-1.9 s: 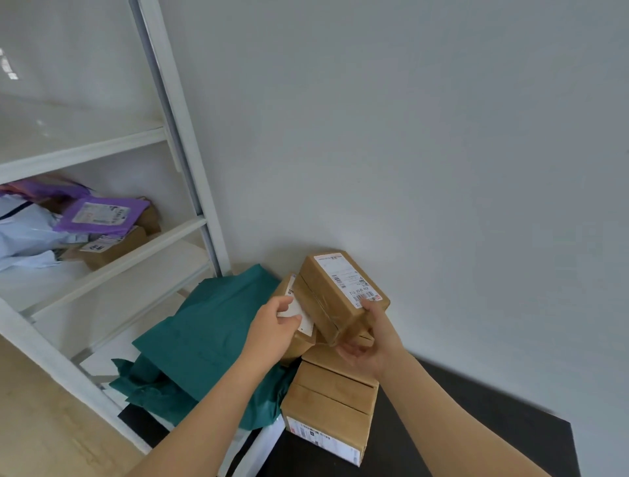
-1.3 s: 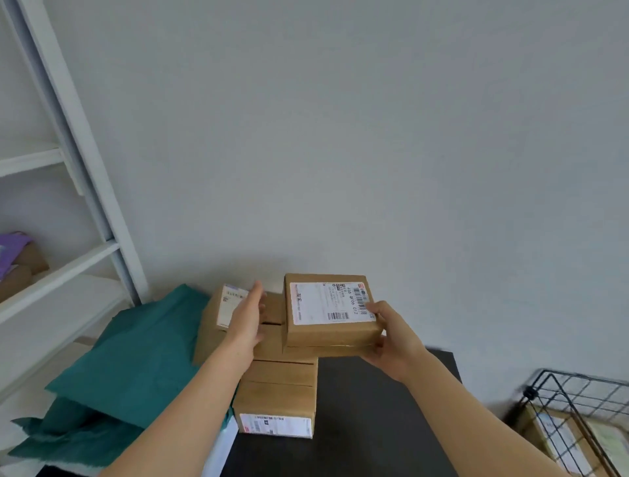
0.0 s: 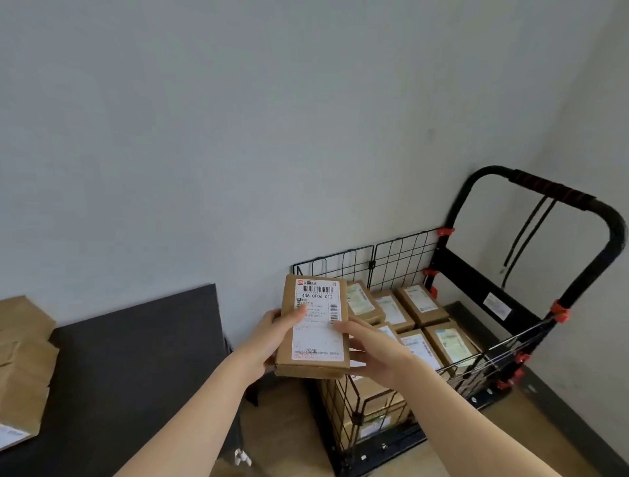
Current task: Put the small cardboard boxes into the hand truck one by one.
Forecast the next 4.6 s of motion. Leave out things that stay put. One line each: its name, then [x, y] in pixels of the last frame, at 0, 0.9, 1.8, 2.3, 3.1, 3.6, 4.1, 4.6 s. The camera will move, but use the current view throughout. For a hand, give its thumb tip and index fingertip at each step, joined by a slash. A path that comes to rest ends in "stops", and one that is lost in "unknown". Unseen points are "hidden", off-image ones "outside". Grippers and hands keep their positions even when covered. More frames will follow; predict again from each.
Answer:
small cardboard box with white label: [314, 325] [403, 284] [388, 290] stops
small cardboard box with red-marked label: [18, 405] [18, 405] [18, 405] [18, 405] [18, 405] [18, 405] [18, 405] outside
left hand: [309, 306]/[306, 308] [383, 269]/[373, 270] [386, 288]/[376, 288] [387, 285]/[377, 278] [340, 287]/[333, 277] [158, 417]/[142, 386] outside outside
right hand: [331, 328]/[330, 318] [414, 275]/[417, 279] [399, 282]/[394, 278] [404, 291]/[401, 287] [362, 279]/[352, 278] [198, 379]/[188, 379] [35, 412]/[10, 419] outside

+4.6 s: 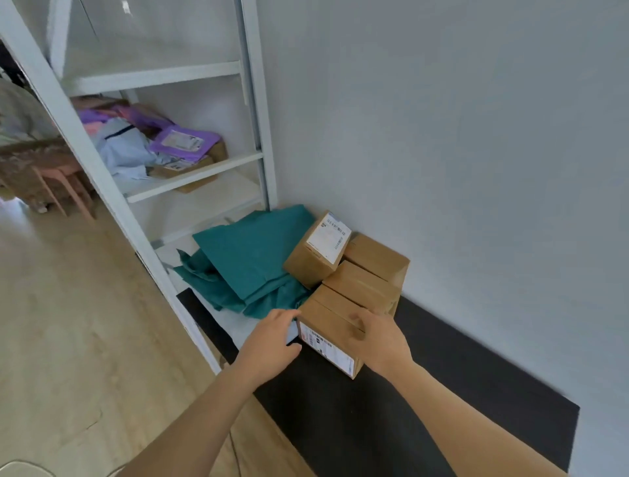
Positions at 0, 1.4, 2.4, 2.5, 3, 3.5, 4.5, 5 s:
small cardboard box with red-marked label: [332, 330] [343, 354] outside outside outside hidden outside outside
left hand: [302, 338]/[301, 305] [295, 323]/[295, 293] outside outside outside unknown
right hand: [348, 332]/[349, 310] [355, 373]/[366, 329] outside outside unknown

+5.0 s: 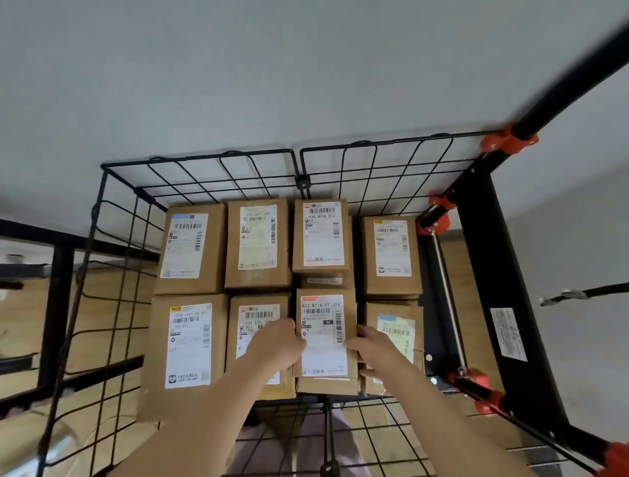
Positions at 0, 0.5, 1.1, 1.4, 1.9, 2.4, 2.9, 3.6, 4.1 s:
left hand: [299, 338]/[297, 343] [314, 289]/[311, 248] [315, 307]/[318, 254] [300, 298]/[300, 254] [133, 349]/[143, 292] outside outside outside outside
right hand: [344, 346]/[348, 328] [335, 283]/[351, 240] [334, 313]/[335, 256] [341, 304]/[346, 254] [232, 348]/[225, 287] outside outside outside outside

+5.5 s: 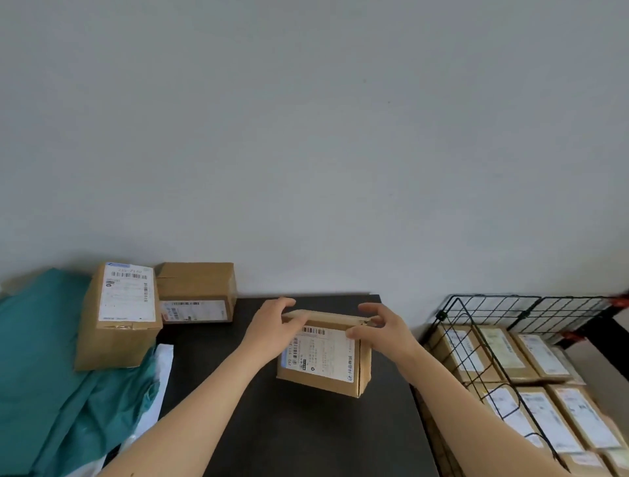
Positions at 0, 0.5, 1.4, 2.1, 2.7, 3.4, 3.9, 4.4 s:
small cardboard box with blue-marked label: [324, 352] [493, 350] outside outside [578, 363] stops
left hand: [307, 311]/[297, 293] [502, 344]/[455, 331] outside outside/[622, 336] [593, 367]/[567, 353] [599, 351]/[586, 339] [627, 378]/[610, 354] outside/[570, 444]
right hand: [346, 333]/[355, 308] [571, 372]/[558, 370] outside outside [607, 382]/[589, 367] [628, 363]/[610, 351] outside/[620, 361] [599, 447]/[569, 434]

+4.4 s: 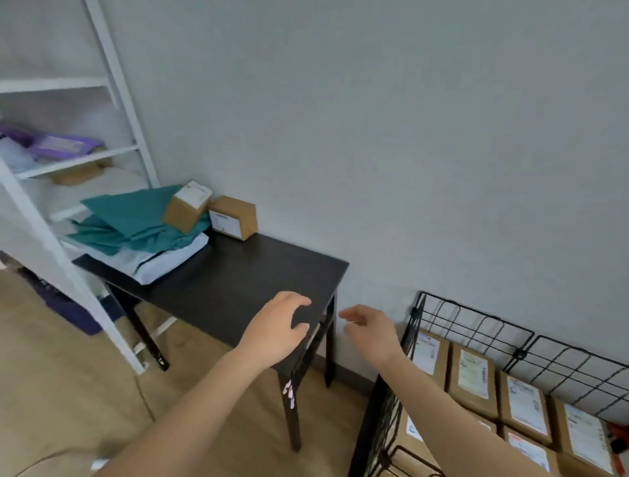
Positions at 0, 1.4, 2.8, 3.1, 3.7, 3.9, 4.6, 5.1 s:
small cardboard box with red-marked label: [233, 217] [233, 216] [265, 233] [289, 243] [368, 287] [412, 312] [601, 426] outside
small brown cardboard box: [188, 206] [175, 181] [216, 216] [235, 229] stops
left hand: [309, 318]/[313, 294] [201, 189]/[208, 181] [231, 201]/[237, 192] [264, 214]/[260, 211] [361, 270]/[361, 272] [405, 301]/[398, 294] [596, 414]/[581, 396] outside/[595, 470]
right hand: [350, 323]/[337, 310] [238, 197]/[236, 191] [258, 224]/[277, 221] [287, 239]/[302, 244] [377, 300]/[385, 309] [422, 333]/[424, 335] [621, 447]/outside outside

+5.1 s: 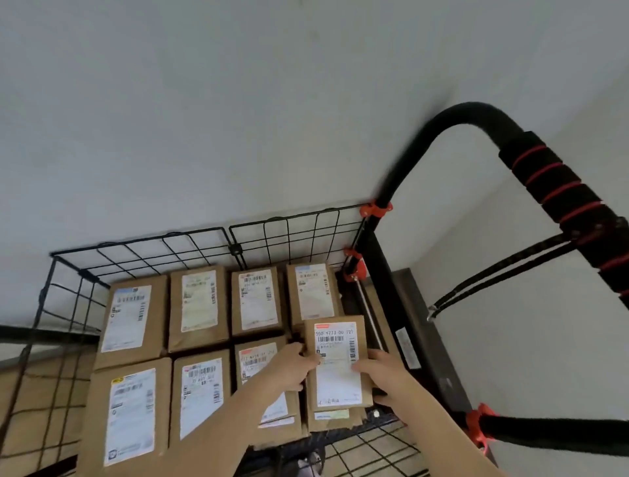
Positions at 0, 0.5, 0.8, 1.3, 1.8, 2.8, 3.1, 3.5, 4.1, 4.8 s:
small cardboard box with red-marked label: [337, 364] [325, 370] [324, 373] [316, 380] [316, 380] hidden hidden hidden hidden hidden
left hand: [320, 354]/[309, 345] [307, 371]/[303, 375] [302, 371]/[300, 373] [235, 356]/[243, 352] outside unknown
right hand: [351, 369]/[355, 353] [337, 366]/[335, 366] [336, 369]/[336, 364] [312, 343]/[306, 328] outside outside outside outside outside outside

